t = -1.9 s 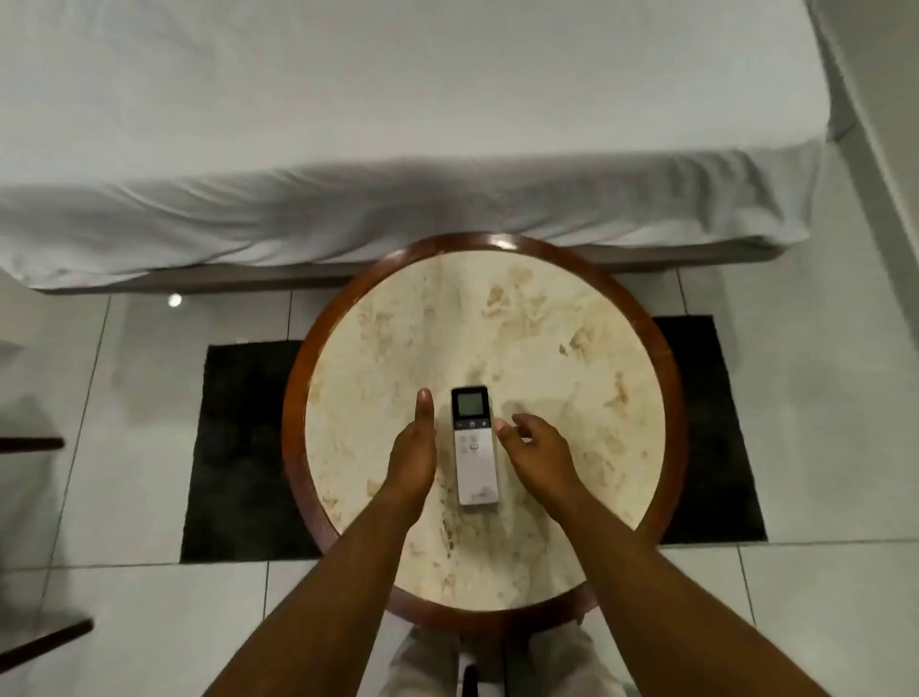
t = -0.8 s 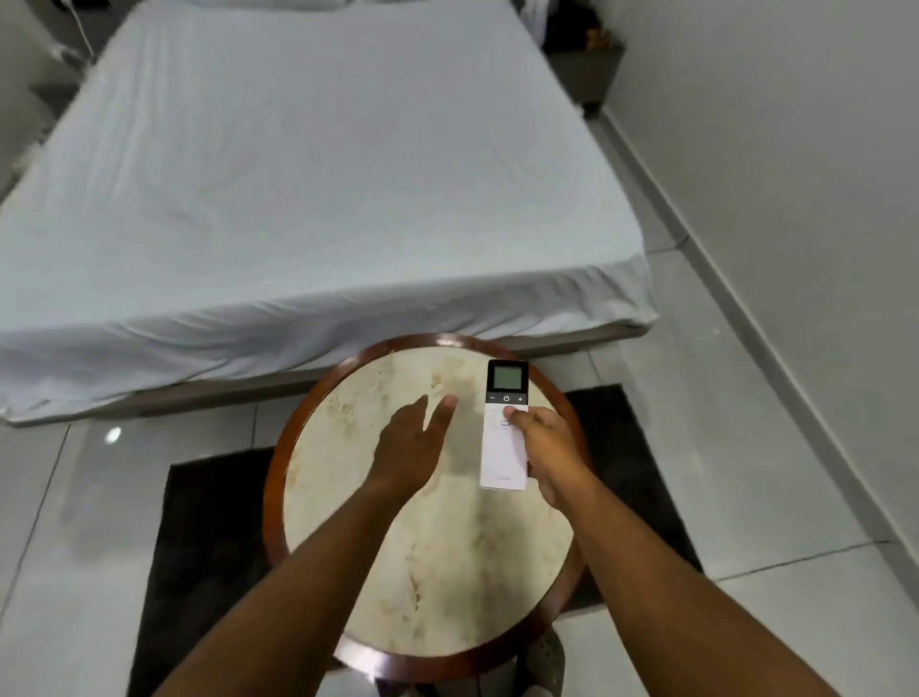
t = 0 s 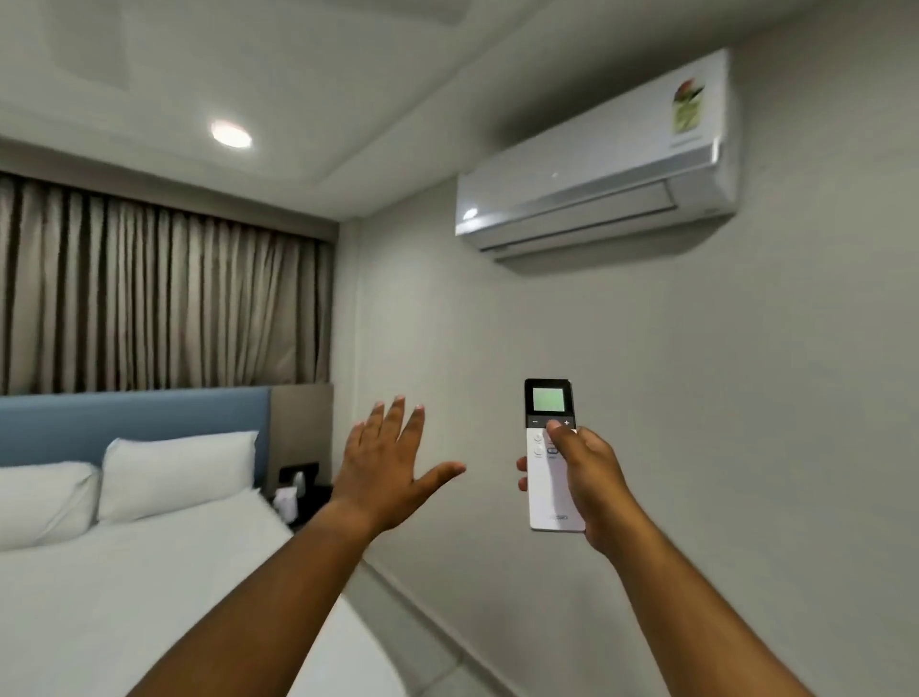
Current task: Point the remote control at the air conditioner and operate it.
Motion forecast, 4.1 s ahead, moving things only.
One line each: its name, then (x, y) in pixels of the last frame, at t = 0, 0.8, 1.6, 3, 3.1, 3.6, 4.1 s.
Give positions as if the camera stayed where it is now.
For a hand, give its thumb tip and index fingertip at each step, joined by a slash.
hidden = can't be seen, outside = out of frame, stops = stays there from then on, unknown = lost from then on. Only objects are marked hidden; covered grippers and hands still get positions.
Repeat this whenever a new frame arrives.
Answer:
white and black remote control: (553, 454) (722, 316) (790, 290) (773, 283) (774, 281) (767, 285) (751, 289)
left hand: (461, 457)/(420, 394) (621, 314)/(565, 238) (652, 288)/(589, 207) (653, 287)/(585, 205) (655, 287)/(586, 204) (649, 286)/(583, 202) (636, 289)/(572, 208)
right hand: (556, 420)/(543, 435) (727, 276)/(705, 299) (784, 266)/(770, 272) (774, 256)/(751, 270) (775, 255)/(752, 269) (765, 258)/(745, 272) (750, 262)/(731, 275)

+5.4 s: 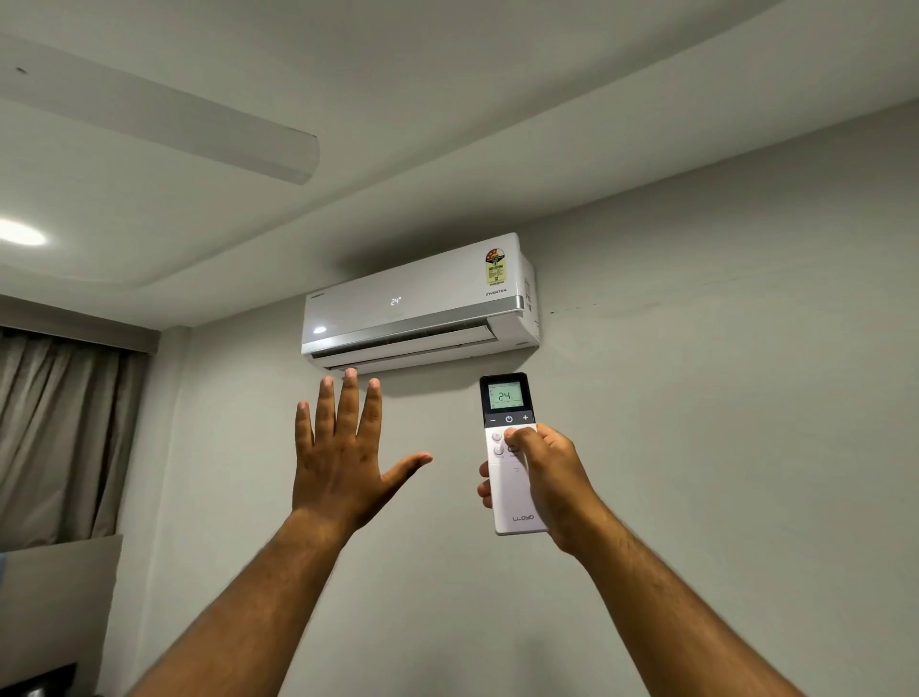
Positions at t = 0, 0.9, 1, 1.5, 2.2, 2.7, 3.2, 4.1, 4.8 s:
white and black remote control: (513, 453) (506, 448) (503, 448) (490, 448) (483, 458) (483, 457) (490, 453) (505, 450) (507, 455)
left hand: (423, 454)/(369, 382) (409, 455)/(357, 385) (406, 456)/(354, 386) (394, 456)/(343, 389) (377, 462)/(325, 396) (377, 464)/(325, 399) (384, 463)/(334, 398) (396, 465)/(343, 397) (405, 460)/(353, 392)
right hand: (510, 436)/(500, 443) (501, 433)/(493, 436) (498, 432)/(489, 437) (487, 435)/(478, 440) (481, 447)/(471, 449) (481, 445)/(471, 448) (487, 441)/(480, 443) (500, 440)/(493, 443) (503, 440)/(494, 443)

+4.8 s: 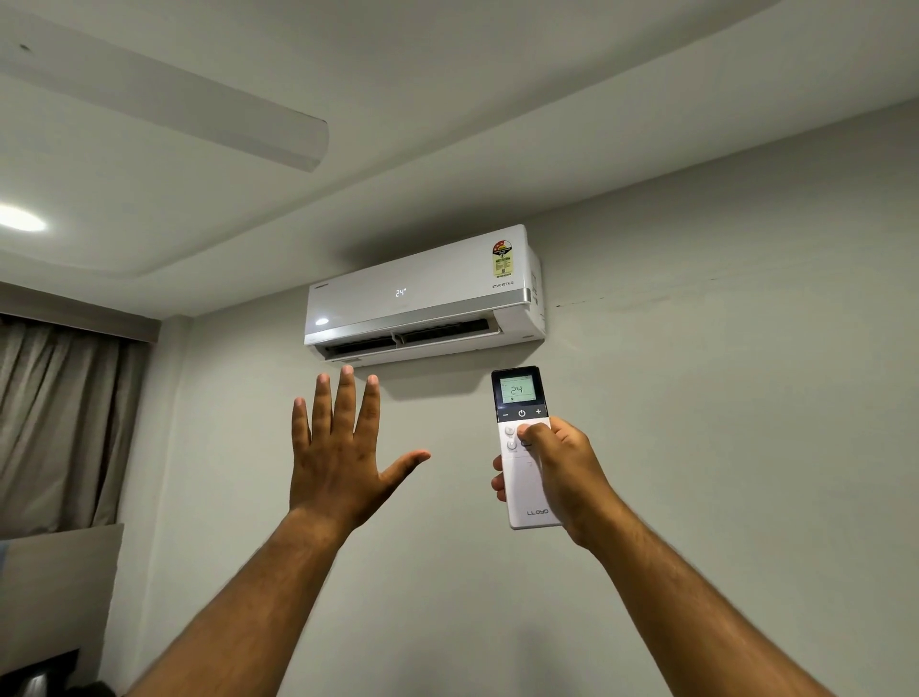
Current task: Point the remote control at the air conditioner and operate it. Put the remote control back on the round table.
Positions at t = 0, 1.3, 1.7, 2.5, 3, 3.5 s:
white and black remote control: (526, 447) (348, 482) (122, 651) hidden hidden hidden
left hand: (422, 451)/(368, 381) (324, 451)/(342, 460) (82, 626)/(118, 623) unknown
right hand: (522, 432)/(513, 434) (370, 457)/(346, 468) (161, 622)/(120, 642) unknown

